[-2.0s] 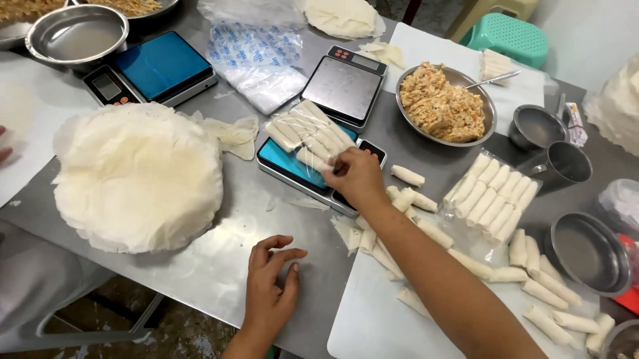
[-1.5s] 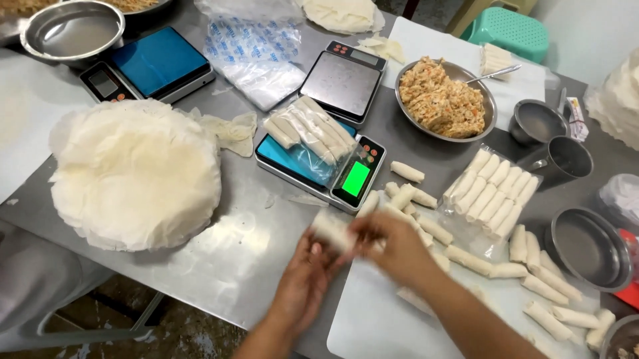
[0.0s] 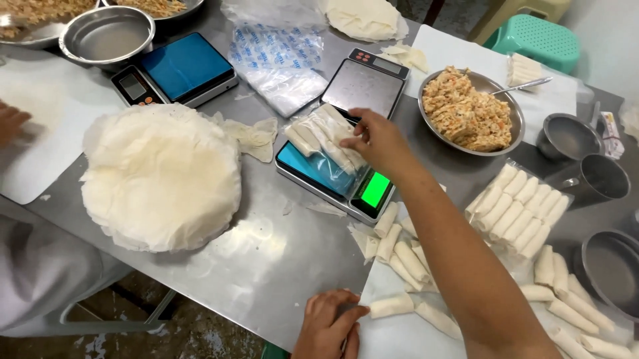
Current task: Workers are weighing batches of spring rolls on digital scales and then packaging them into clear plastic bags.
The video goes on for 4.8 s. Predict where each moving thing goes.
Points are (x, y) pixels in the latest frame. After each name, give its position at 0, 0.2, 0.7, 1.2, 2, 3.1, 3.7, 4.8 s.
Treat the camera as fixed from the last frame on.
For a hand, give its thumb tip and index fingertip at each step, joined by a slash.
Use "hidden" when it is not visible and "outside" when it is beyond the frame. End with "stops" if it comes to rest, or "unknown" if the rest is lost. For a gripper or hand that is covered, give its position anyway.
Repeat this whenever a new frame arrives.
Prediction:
spring roll: (344, 138) (356, 140) (355, 140) (361, 129) (355, 158) (342, 158) (338, 158) hidden
spring roll: hidden hidden hidden hidden (432, 204) (298, 186) (309, 212) hidden
left hand: (354, 319)/(365, 310) (355, 318)/(364, 309) (353, 318)/(363, 310) (354, 317)/(363, 308) (341, 253)/(347, 233) (298, 186)/(305, 177) (307, 213)/(316, 200) (406, 311)/(403, 284)
right hand: (346, 139)/(351, 113) (369, 126)/(367, 116) (353, 139)/(361, 125) (368, 136)/(366, 114) (443, 213)/(446, 209) (366, 180)/(360, 165) (346, 178)/(352, 163) (445, 312)/(469, 293)

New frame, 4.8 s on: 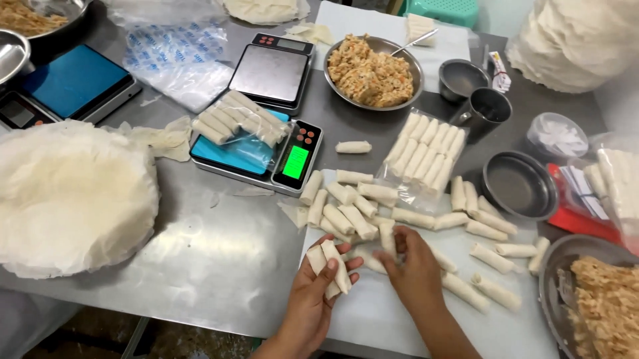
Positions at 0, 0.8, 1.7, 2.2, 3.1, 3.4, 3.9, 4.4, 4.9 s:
clear plastic bag: hidden hidden hidden hidden hidden hidden (188, 80) (209, 77) (205, 71)
bunch of spring rolls: (329, 267) (346, 274) (367, 261) (378, 281) (394, 295) (392, 283) (337, 286) stops
left hand: (334, 260)/(333, 238) (354, 264)/(354, 246) (376, 265)/(370, 242) (390, 282)/(389, 265) (398, 290)/(398, 269) (371, 283)/(375, 260) (178, 105)/(190, 101) (187, 90)/(199, 85) (181, 69)/(186, 76)
right hand: (379, 255)/(397, 233) (432, 261)/(435, 245) (389, 276)/(402, 256) (397, 303)/(403, 275) (413, 318)/(425, 283) (379, 311)/(421, 259) (347, 256)/(335, 262) (353, 274)/(330, 274) (349, 267)/(324, 271)

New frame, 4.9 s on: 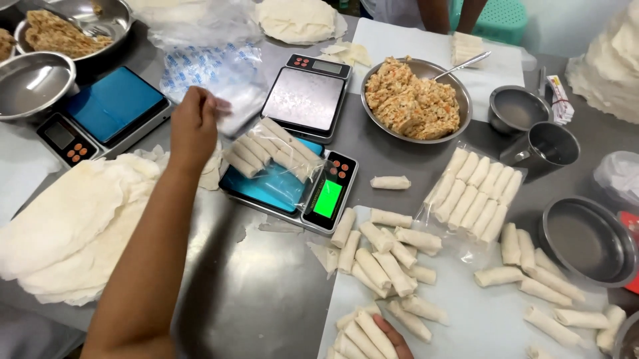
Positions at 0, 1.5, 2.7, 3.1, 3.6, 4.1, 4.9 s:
clear plastic bag: (238, 105) (225, 323) (356, 337) outside outside outside outside
bunch of spring rolls: (361, 337) (310, 346) (346, 325) outside outside outside outside
spring roll: (498, 276) (498, 276) (498, 276) (498, 276) (485, 288) outside outside
left hand: (214, 103)/(218, 110) outside/(296, 319) outside outside (245, 349)/(277, 314) (310, 348)/(342, 319) (340, 358)/(388, 347)
right hand: (377, 317)/(349, 318) outside/(319, 306) (341, 356)/(379, 278) outside/(437, 331) (502, 303)/(497, 285) outside/(441, 351) outside

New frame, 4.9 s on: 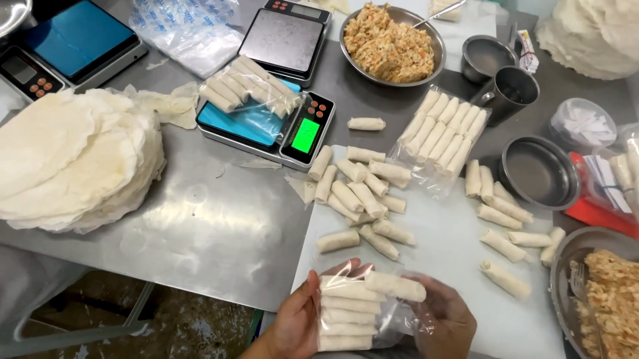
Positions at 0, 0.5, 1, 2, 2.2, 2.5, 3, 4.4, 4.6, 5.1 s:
clear plastic bag: (367, 311) (349, 308) (282, 249) stops
bunch of spring rolls: (348, 313) (322, 305) (260, 240) stops
bunch of spring rolls: hidden hidden hidden (389, 260) (401, 270) (421, 259) (433, 274) (405, 288) (397, 279) (400, 283)
spring roll: (395, 286) (328, 264) hidden hidden hidden hidden hidden hidden hidden hidden
left hand: (315, 269)/(359, 263) (304, 254)/(347, 259) (333, 182)/(355, 166) (396, 245)/(408, 241) (409, 261)/(420, 253) (408, 265)/(417, 252) (434, 259)/(446, 246) (421, 293)/(423, 276) (412, 277)/(410, 259) (409, 279)/(410, 258)
right hand: (409, 302)/(423, 280) (390, 318)/(377, 291) (506, 218)/(524, 205) (446, 268)/(455, 238) (436, 267)/(444, 252) (451, 278)/(455, 266) (443, 290)/(451, 259) (437, 276)/(444, 271) (433, 279)/(443, 262) (416, 299)/(415, 272)

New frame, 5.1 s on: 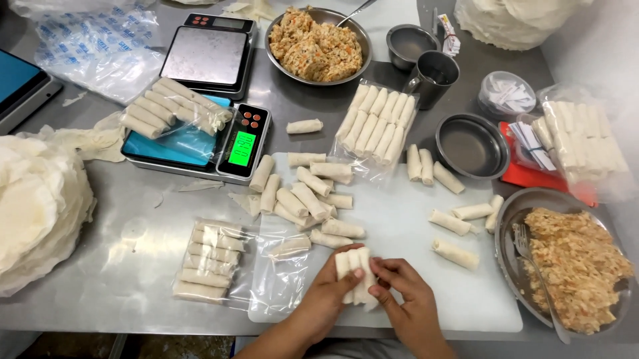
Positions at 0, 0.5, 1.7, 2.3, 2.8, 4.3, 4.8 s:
clear plastic bag: (241, 266) (241, 266) (241, 266) (241, 266) (241, 266) (222, 220) (216, 227)
bunch of spring rolls: (209, 261) (209, 261) (209, 261) (209, 261) (209, 261) (182, 216) (161, 238)
bunch of spring rolls: (355, 274) (350, 272) (294, 250) (268, 264) (260, 252) (377, 158) (332, 164)
left hand: (362, 269)/(363, 248) (363, 268)/(359, 245) (304, 253)/(269, 213) (271, 259)/(254, 225) (260, 248)/(242, 215) (205, 241)/(182, 206) (246, 275)/(248, 264)
right hand: (372, 286)/(369, 261) (399, 266)/(404, 240) (329, 253)/(333, 230) (336, 200)/(320, 182) (328, 175)/(329, 157) (387, 186)/(385, 146) (339, 190)/(349, 145)

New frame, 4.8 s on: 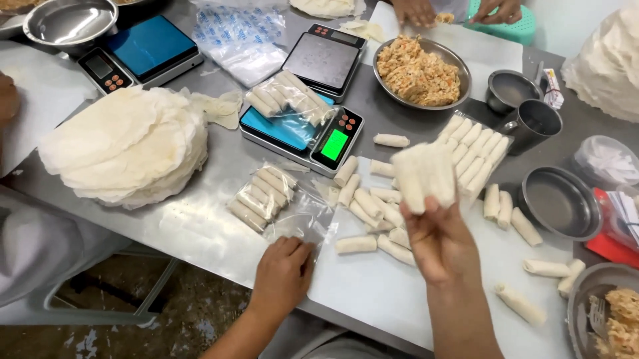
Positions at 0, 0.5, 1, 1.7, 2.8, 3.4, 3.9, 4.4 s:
clear plastic bag: (283, 209) (282, 214) (282, 215) (283, 214) (270, 231) (279, 236) (258, 237) hidden
bunch of spring rolls: (263, 197) (263, 197) (263, 197) (263, 197) (246, 209) (261, 208) (239, 208) hidden
bunch of spring rolls: (425, 177) (348, 268) (326, 312) (329, 270) (283, 240) (285, 249) (269, 249) hidden
left hand: (309, 256)/(312, 247) (298, 270)/(296, 265) (296, 272)/(297, 272) (301, 279)/(300, 277) (296, 289)/(301, 284) (292, 294)/(299, 278) (276, 296)/(288, 282) (292, 100)/(300, 94)
right hand: (429, 201)/(444, 164) (350, 290)/(366, 237) (341, 328)/(324, 274) (322, 293)/(352, 250) (291, 263)/(310, 222) (308, 271)/(323, 233) (282, 278)/(276, 244) unknown

